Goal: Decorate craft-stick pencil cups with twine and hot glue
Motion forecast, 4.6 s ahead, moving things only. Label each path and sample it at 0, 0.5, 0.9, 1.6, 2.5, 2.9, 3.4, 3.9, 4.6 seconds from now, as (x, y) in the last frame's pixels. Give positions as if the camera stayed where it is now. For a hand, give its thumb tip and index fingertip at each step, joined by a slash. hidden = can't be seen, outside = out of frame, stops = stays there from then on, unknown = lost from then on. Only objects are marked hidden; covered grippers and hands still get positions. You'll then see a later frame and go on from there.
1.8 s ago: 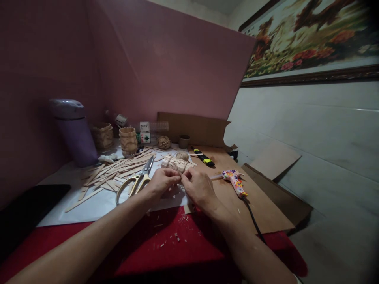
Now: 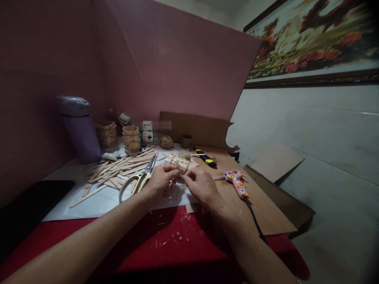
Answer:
right hand: (184, 175)/(184, 181) (181, 175)/(180, 185) (180, 180)/(182, 190) (183, 180)/(183, 179) (182, 175)/(184, 177) (183, 174)/(184, 177) (183, 175)/(182, 180) (186, 174)/(183, 180) (181, 180)/(183, 188)

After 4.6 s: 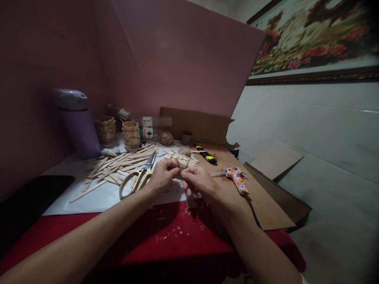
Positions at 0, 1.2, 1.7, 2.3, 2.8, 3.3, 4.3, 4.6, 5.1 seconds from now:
craft-stick cup wrapped with twine: (180, 160) (179, 162) (182, 160) (184, 166) (181, 162) (176, 166) (173, 165) (175, 167) (176, 167)
strand of jute twine: (181, 170) (187, 166) (189, 162) (193, 159) (191, 157) (186, 160) (186, 157) (186, 158) (186, 160)
left hand: (183, 170)/(180, 172) (173, 159)/(171, 150) (176, 168)/(181, 152) (188, 153)/(181, 162) (181, 156)/(182, 156) (185, 160)/(179, 156) (181, 159)/(175, 156) (184, 161)/(177, 157) (182, 157)/(178, 159)
right hand: (181, 176)/(183, 184) (189, 169)/(188, 175) (192, 165)/(189, 170) (195, 164)/(193, 169) (192, 161)/(191, 166) (189, 164)/(186, 169) (186, 160)/(188, 157) (189, 159)/(188, 165) (187, 162)/(186, 168)

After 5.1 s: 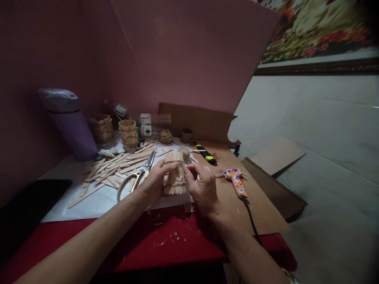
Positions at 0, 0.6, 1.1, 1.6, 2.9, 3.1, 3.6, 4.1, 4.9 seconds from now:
right hand: (186, 168)/(184, 173) (189, 168)/(186, 172) (188, 168)/(185, 170) (188, 162)/(187, 171) (193, 168)/(188, 170) (191, 168)/(188, 170) (187, 172)/(181, 170) (189, 172)/(184, 171) (195, 169)/(190, 169)

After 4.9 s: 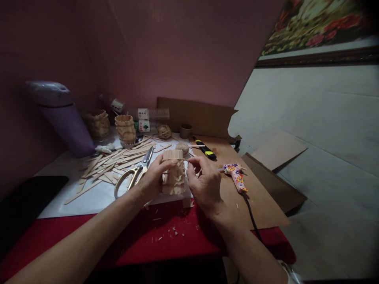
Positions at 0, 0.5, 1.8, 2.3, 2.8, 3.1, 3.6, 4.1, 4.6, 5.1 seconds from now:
strand of jute twine: (186, 160) (183, 161) (180, 164) (182, 166) (180, 166) (178, 167) (178, 167) (176, 167) (176, 167) (182, 166)
right hand: (192, 164)/(188, 164) (189, 164)/(184, 164) (183, 166)/(182, 168) (185, 168)/(184, 173) (184, 168)/(181, 171) (184, 169)/(179, 168) (184, 169)/(178, 169) (182, 170)/(176, 170) (183, 170)/(176, 170) (185, 168)/(184, 171)

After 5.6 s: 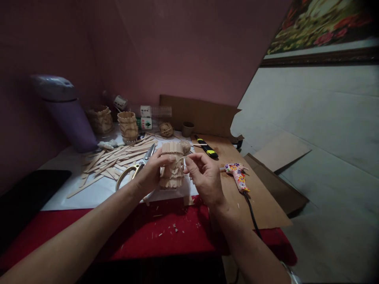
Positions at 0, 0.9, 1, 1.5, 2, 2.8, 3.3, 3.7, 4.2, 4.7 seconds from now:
craft-stick cup wrapped with twine: (172, 166) (176, 169) (177, 170) (176, 170) (173, 168) (175, 169) stops
strand of jute twine: (182, 159) (184, 162) (183, 162) (183, 162) (181, 164) (183, 166) (181, 166) (183, 168) (182, 167) (180, 165)
left hand: (179, 159)/(177, 151) (181, 164)/(185, 161) (181, 167)/(186, 159) (183, 170)/(182, 155) (179, 165)/(178, 152) (182, 168)/(182, 152) (182, 170)/(184, 154) (182, 173)/(187, 158) stops
right hand: (186, 159)/(186, 160) (187, 161)/(186, 165) (187, 161)/(186, 165) (187, 164)/(183, 166) (185, 168)/(181, 170) (190, 167)/(185, 171) (188, 166)/(184, 171) (188, 167)/(184, 175) (187, 167)/(184, 173) (187, 168)/(180, 173)

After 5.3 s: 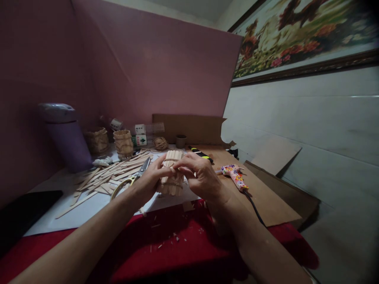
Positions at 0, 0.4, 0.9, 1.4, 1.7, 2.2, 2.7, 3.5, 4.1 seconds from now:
craft-stick cup wrapped with twine: (172, 173) (171, 172) (171, 170) (170, 170) (170, 171) (169, 171) (167, 169) (157, 160) (159, 164)
strand of jute twine: (174, 166) (176, 166) (178, 162) (176, 164) (178, 165) (180, 160) (180, 165) (169, 156) (171, 161)
left hand: (177, 173)/(180, 159) (176, 171)/(180, 156) (177, 170)/(179, 156) (176, 170)/(177, 159) (176, 169)/(178, 159) (176, 169)/(176, 158) (173, 168)/(173, 156) (164, 157)/(163, 148) (165, 160)/(165, 153)
right hand: (179, 171)/(173, 173) (182, 169)/(175, 171) (182, 164)/(178, 165) (180, 166)/(177, 168) (183, 166)/(179, 168) (184, 164)/(180, 164) (180, 170)/(184, 169) (167, 155)/(179, 163) (168, 160)/(176, 165)

